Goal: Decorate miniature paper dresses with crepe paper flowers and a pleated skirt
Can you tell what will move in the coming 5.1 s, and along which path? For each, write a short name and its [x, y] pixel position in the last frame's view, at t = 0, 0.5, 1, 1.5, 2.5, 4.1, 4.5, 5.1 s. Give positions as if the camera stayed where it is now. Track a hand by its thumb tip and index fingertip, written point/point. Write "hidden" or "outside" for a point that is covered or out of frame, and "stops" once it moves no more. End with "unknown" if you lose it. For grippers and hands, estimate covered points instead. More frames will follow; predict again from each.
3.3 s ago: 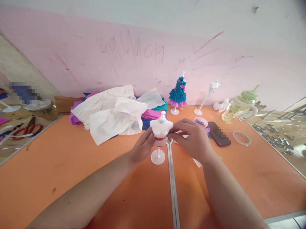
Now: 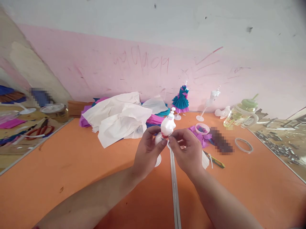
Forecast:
white miniature mannequin with red waistband: [164, 137] [159, 143] [154, 147] [154, 149] [156, 134] [154, 138] stops
pale cream crepe paper strip: [205, 160] hidden hidden hidden [195, 157] [176, 165] [169, 176] [177, 185]
left hand: [167, 139]/[163, 130] [152, 132]/[162, 131] [148, 140]/[162, 136] [148, 134]/[163, 133] [165, 138]/[162, 127] [168, 162]/[169, 161] unknown
right hand: [171, 139]/[171, 140] [178, 133]/[179, 134] [178, 131]/[179, 133] [176, 136]/[176, 136] [191, 135]/[187, 132] [182, 157]/[183, 151] [176, 167]/[172, 153] [179, 167]/[180, 171]

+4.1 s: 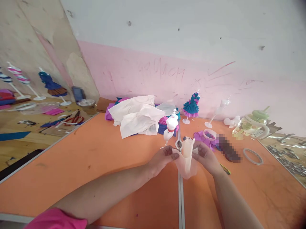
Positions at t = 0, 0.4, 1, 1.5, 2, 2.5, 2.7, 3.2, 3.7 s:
pale cream crepe paper strip: [186, 159] [180, 166] [186, 175] [193, 170] [181, 160] [175, 156] [177, 156] [179, 152] [179, 151]
right hand: [192, 154]/[192, 149] [187, 159]/[184, 148] [189, 160]/[189, 165] [183, 148]/[181, 148] [175, 142]/[172, 141] [174, 140]/[171, 141] [174, 140]/[173, 141] [181, 134]/[179, 136] [181, 135]/[178, 137]

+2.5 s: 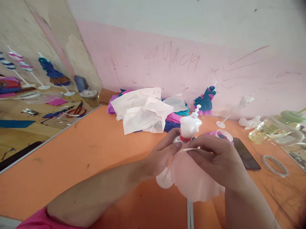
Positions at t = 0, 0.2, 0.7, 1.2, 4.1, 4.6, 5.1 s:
white miniature mannequin with red waistband: [180, 144] [181, 144] [183, 146] hidden [176, 134] stops
pale cream crepe paper strip: [195, 177] [197, 177] [201, 171] [200, 170] [196, 215] [187, 204] [183, 196]
left hand: [183, 141]/[190, 134] [176, 136]/[191, 134] [187, 149]/[193, 147] unknown
right hand: [192, 150]/[188, 151] [193, 151]/[191, 152] [204, 143]/[200, 145] [204, 145]/[199, 147] unknown

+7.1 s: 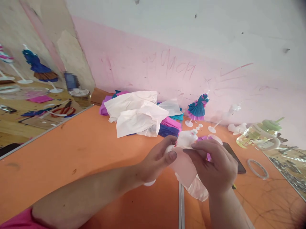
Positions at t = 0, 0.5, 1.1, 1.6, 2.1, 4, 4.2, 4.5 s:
white miniature mannequin with red waistband: [174, 147] [172, 148] [167, 144] [170, 146] [170, 149] [156, 145] [151, 138] [152, 129]
pale cream crepe paper strip: [188, 172] [186, 171] [185, 168] [186, 175] [183, 175] [169, 170] [164, 167] [169, 166]
left hand: [177, 151]/[181, 148] [177, 148]/[181, 148] [172, 141]/[173, 143] [176, 144]/[177, 146] [176, 147]/[178, 146] [163, 143]/[162, 145] [158, 138]/[156, 139] [156, 130]/[157, 132]
right hand: [190, 145]/[194, 149] [189, 146]/[194, 149] [191, 153]/[189, 156] [186, 161]/[189, 168] [182, 155]/[191, 166] [169, 161]/[172, 166] [168, 173]/[167, 175] [180, 194]/[179, 190]

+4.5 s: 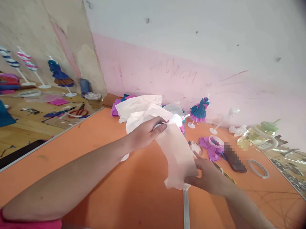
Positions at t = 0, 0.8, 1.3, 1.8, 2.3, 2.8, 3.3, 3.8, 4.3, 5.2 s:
white miniature mannequin with red waistband: [161, 127] [174, 126] [176, 129] [177, 129] [177, 129] [177, 130] [174, 131] [169, 140] [164, 147] [169, 150]
pale cream crepe paper strip: [177, 156] [184, 156] [184, 159] [184, 158] [187, 158] [185, 159] [182, 158] [176, 163] [172, 167] [174, 169]
left hand: [167, 125]/[167, 128] [181, 126]/[180, 129] [182, 127]/[180, 133] [184, 129]/[182, 135] [184, 129]/[183, 129] [184, 130]/[184, 131] [182, 132]/[179, 134] unknown
right hand: [186, 179]/[185, 176] [188, 142]/[192, 149] [186, 145]/[186, 146] [191, 142]/[192, 152] [193, 144]/[188, 141] [191, 144]/[194, 148] [192, 143]/[196, 154] [181, 154]/[184, 143] unknown

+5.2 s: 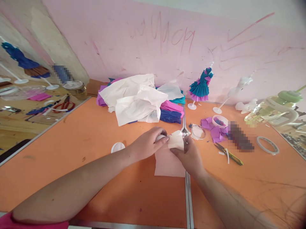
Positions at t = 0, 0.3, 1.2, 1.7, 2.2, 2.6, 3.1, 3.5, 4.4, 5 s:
white miniature mannequin with red waistband: [163, 138] [164, 140] [165, 141] [164, 140] [166, 144] [166, 141] [168, 147] [166, 143] [167, 144] [163, 140]
pale cream crepe paper strip: [170, 159] [170, 159] [171, 158] [175, 158] [176, 161] [178, 158] [182, 161] [179, 159] [179, 162] [176, 154]
left hand: [169, 137]/[166, 139] [170, 140]/[166, 141] [169, 144]/[167, 141] [172, 143]/[167, 141] [172, 147]/[168, 144] [173, 144]/[169, 141] [175, 155]/[172, 144] [174, 144]/[172, 141] [175, 149]/[171, 143] [169, 142]/[172, 136]
right hand: [173, 149]/[178, 145] [173, 148]/[184, 147] [174, 145]/[185, 145] [179, 148]/[188, 140] [184, 149]/[186, 147] [185, 149]/[192, 141] [189, 147]/[192, 144] [190, 155]/[191, 143] [185, 149]/[194, 142] [183, 154]/[179, 150]

